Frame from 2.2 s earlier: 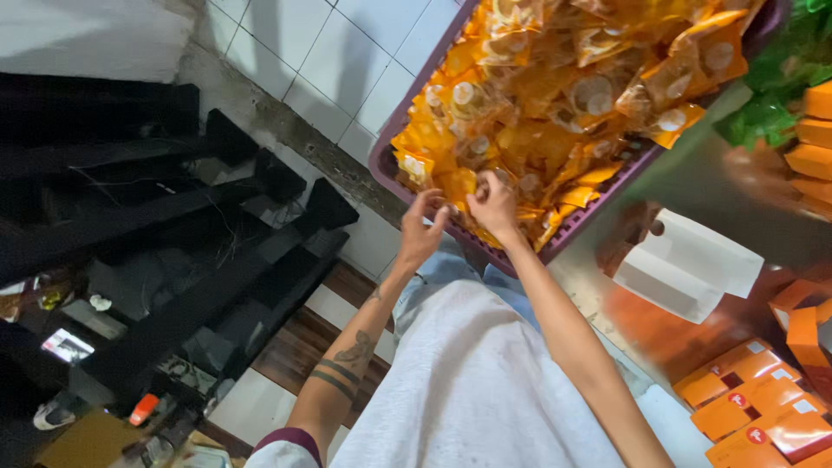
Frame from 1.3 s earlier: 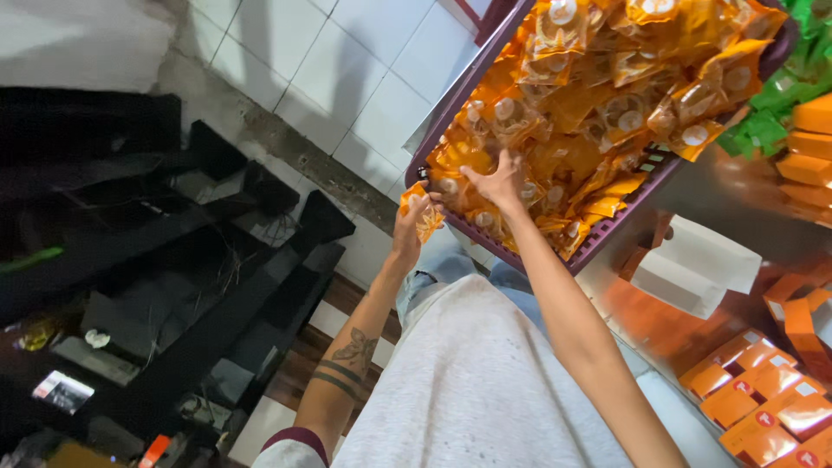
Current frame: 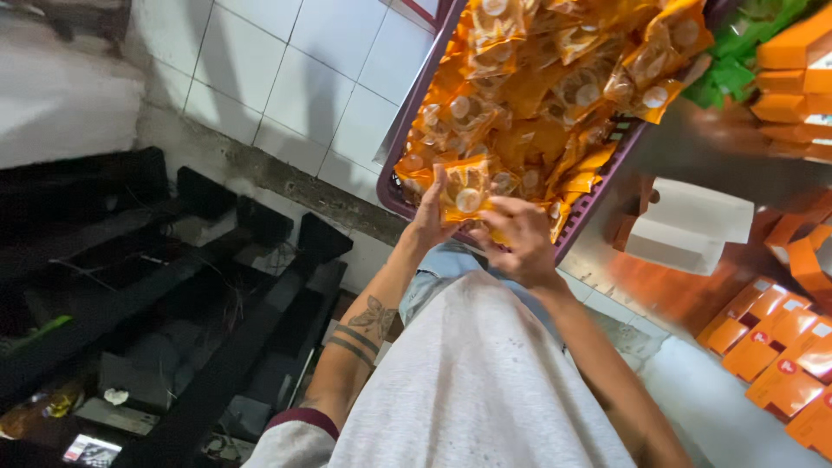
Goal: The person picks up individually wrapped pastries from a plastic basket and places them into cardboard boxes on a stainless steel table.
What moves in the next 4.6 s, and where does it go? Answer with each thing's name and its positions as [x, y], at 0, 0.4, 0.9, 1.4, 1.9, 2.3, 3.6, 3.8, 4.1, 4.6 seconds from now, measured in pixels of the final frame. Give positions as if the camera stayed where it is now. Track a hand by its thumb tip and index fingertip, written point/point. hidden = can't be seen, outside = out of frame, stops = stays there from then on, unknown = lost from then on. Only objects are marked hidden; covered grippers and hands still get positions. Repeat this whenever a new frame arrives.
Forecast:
bunch of orange-wrapped pastries: [465, 190] [552, 198] [643, 231] [689, 251] [654, 236] [653, 239] [653, 239] [653, 239] [645, 238] [634, 238]
bunch of orange-wrapped pastries: hidden hidden hidden hidden hidden hidden [539, 159] [584, 181] [677, 244] [666, 248]
left hand: [435, 171]/[479, 175] [546, 184]/[537, 189] [654, 200]/[665, 218] [691, 230]/[660, 215] [648, 247]/[646, 220] [415, 205]/[430, 169] [514, 164]/[503, 155] [565, 181]/[557, 166] [658, 255]/[659, 239] [640, 263]/[667, 245]
right hand: [472, 235]/[481, 219] [573, 225]/[588, 228] [712, 245]/[745, 225] [704, 242]/[697, 246] [662, 229]/[699, 224] [454, 171]/[450, 163] [563, 190]/[577, 182] [615, 194]/[629, 184] [679, 243]/[695, 242] [685, 249]/[709, 242]

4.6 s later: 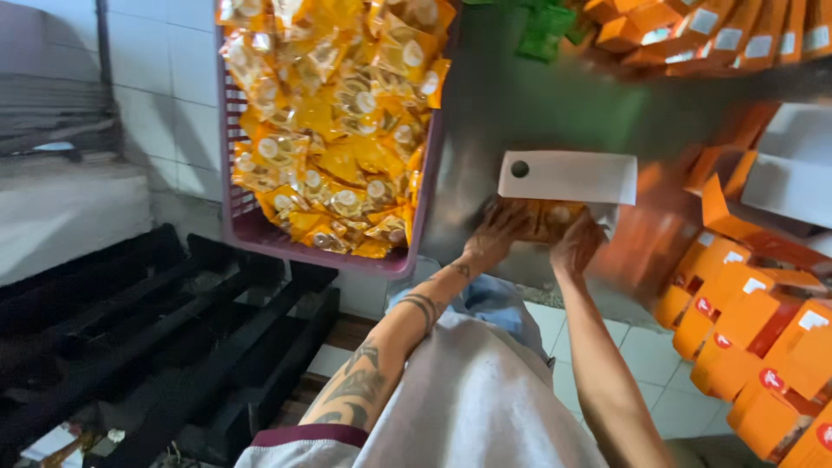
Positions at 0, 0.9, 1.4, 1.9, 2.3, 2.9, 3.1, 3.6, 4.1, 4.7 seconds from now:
bunch of orange-wrapped pastries: hidden hidden [283, 143] [312, 153] [343, 145] [519, 220] [615, 228] [614, 218] hidden hidden
left hand: [520, 244]/[539, 220] [359, 113]/[355, 87] [279, 135]/[292, 135] [298, 145]/[318, 148] [312, 133]/[338, 142] [514, 188]/[527, 167] [562, 251]/[574, 208] [534, 186]/[496, 165] [520, 198]/[543, 175] [516, 183]/[545, 173]
right hand: [565, 219]/[585, 206] [367, 92]/[393, 38] [364, 121]/[376, 74] [338, 125]/[360, 122] [373, 95]/[375, 80] [527, 214]/[524, 208] [602, 222]/[616, 236] [631, 202]/[674, 186] [608, 231]/[623, 184] [581, 207]/[613, 172]

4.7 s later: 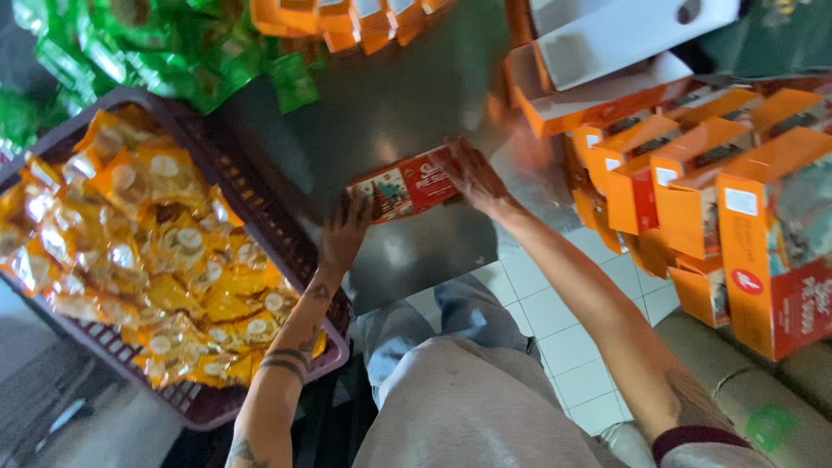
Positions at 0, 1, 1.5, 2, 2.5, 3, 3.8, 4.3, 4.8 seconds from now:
orange cardboard box with white interior: [407, 186] [430, 283] [490, 344] [502, 321] [743, 341] [826, 214] [826, 214] [826, 214] hidden
orange cardboard box with white interior: [627, 32] [627, 32] [627, 32] [627, 32] [627, 32] [627, 32] outside outside [580, 13]
left hand: [364, 218]/[374, 197] [395, 325]/[380, 291] [383, 352]/[376, 327] [393, 345]/[381, 319] [441, 334]/[426, 309] [426, 339]/[404, 322] [413, 396]/[386, 397] unknown
right hand: [429, 196]/[423, 155] [438, 333]/[453, 298] [466, 394]/[512, 368] [491, 381]/[535, 343] [769, 396]/outside outside [541, 21]/[560, 8] outside [518, 95]/[525, 93]

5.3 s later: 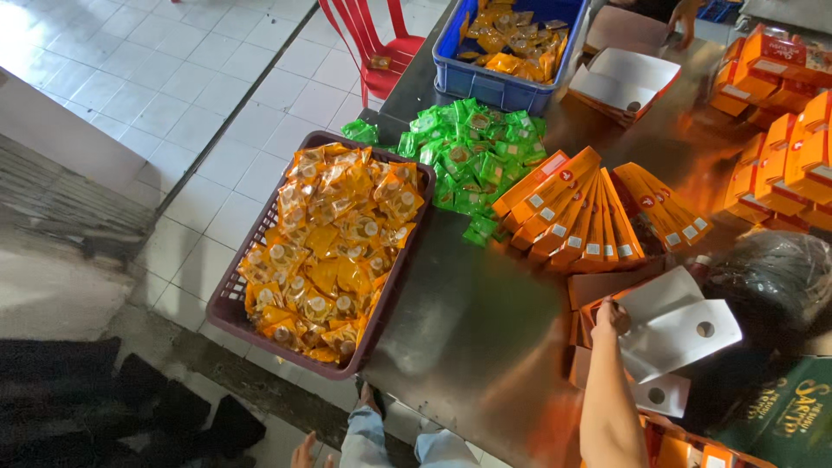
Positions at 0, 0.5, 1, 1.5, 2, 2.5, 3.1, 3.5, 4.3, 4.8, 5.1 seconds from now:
orange cardboard box with white interior: [666, 322] [666, 304] [574, 334] [504, 357] [623, 364] [464, 340] [468, 357] stops
orange cardboard box with white interior: [657, 319] [609, 346] [561, 374] [513, 402] [629, 376] [574, 380] stops
bunch of orange-wrapped pastries: hidden hidden hidden hidden hidden hidden hidden [355, 235] [262, 265] [282, 243] [339, 265]
left hand: [335, 435]/[316, 416] [326, 427]/[313, 402] [297, 402]/[286, 377] [293, 295]/[294, 270] [306, 283]/[312, 264] [306, 288]/[309, 264] [308, 287]/[310, 266] [295, 256]/[292, 237] [247, 254]/[260, 255] [263, 234]/[273, 246] [317, 252]/[331, 262]
right hand: [615, 299]/[610, 307] [661, 340]/[655, 335] unknown

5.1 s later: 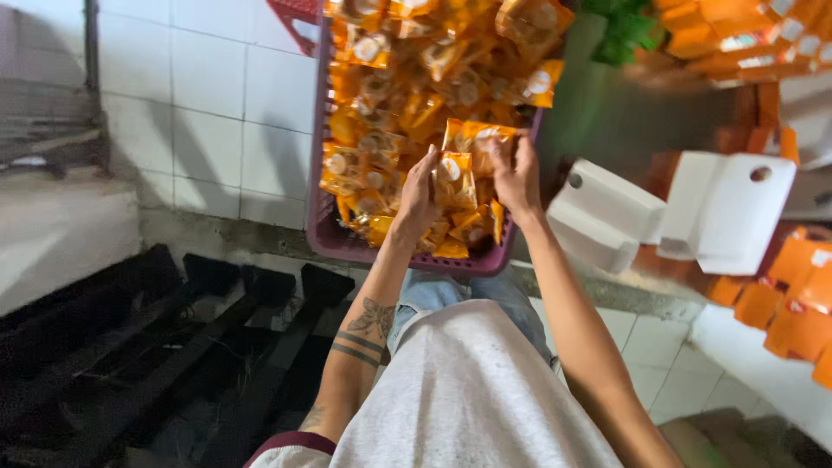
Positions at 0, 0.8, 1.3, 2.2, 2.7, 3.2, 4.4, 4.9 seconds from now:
bunch of orange-wrapped pastries: [468, 162] [591, 252] [566, 234] [570, 238] [552, 233] [552, 233] hidden [575, 233]
bunch of orange-wrapped pastries: hidden hidden hidden hidden [397, 231] [370, 226] [534, 237] [616, 250]
left hand: [436, 154]/[453, 161] [577, 235]/[562, 220] [563, 255]/[553, 246] [581, 268]/[559, 235] [413, 251]/[412, 224] [371, 235]/[365, 231] [540, 220]/[536, 236] [591, 259]/[591, 239]
right hand: [489, 148]/[496, 143] [592, 246]/[599, 236] [564, 229]/[569, 231] [586, 227]/[586, 227] [490, 213]/[496, 204] [350, 181]/[353, 177] [571, 237]/[594, 214] [619, 252]/[621, 252]

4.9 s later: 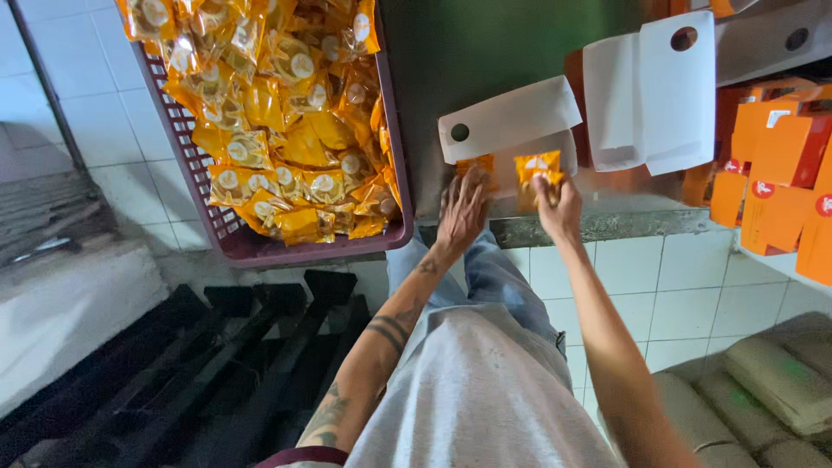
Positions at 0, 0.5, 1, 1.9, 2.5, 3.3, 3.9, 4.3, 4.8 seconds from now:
bunch of orange-wrapped pastries: [539, 177] [517, 175] [517, 174] [534, 168] [506, 162] stops
bunch of orange-wrapped pastries: hidden hidden hidden hidden hidden [307, 198] [279, 165] [328, 172] [466, 192]
left hand: [492, 197]/[489, 174] [488, 191]/[499, 166] [500, 201]/[500, 163] [500, 212]/[498, 166] [365, 217]/[366, 190] [285, 197]/[282, 189] [246, 164]/[257, 155] [322, 170]/[330, 155] [477, 180]/[481, 184]
right hand: [526, 179]/[539, 178] [525, 171]/[539, 154] [527, 175]/[538, 161] [536, 157]/[559, 152] [410, 189]/[412, 178] [344, 163]/[355, 165] [279, 191]/[296, 185] [303, 232]/[296, 159] [439, 237]/[480, 162]

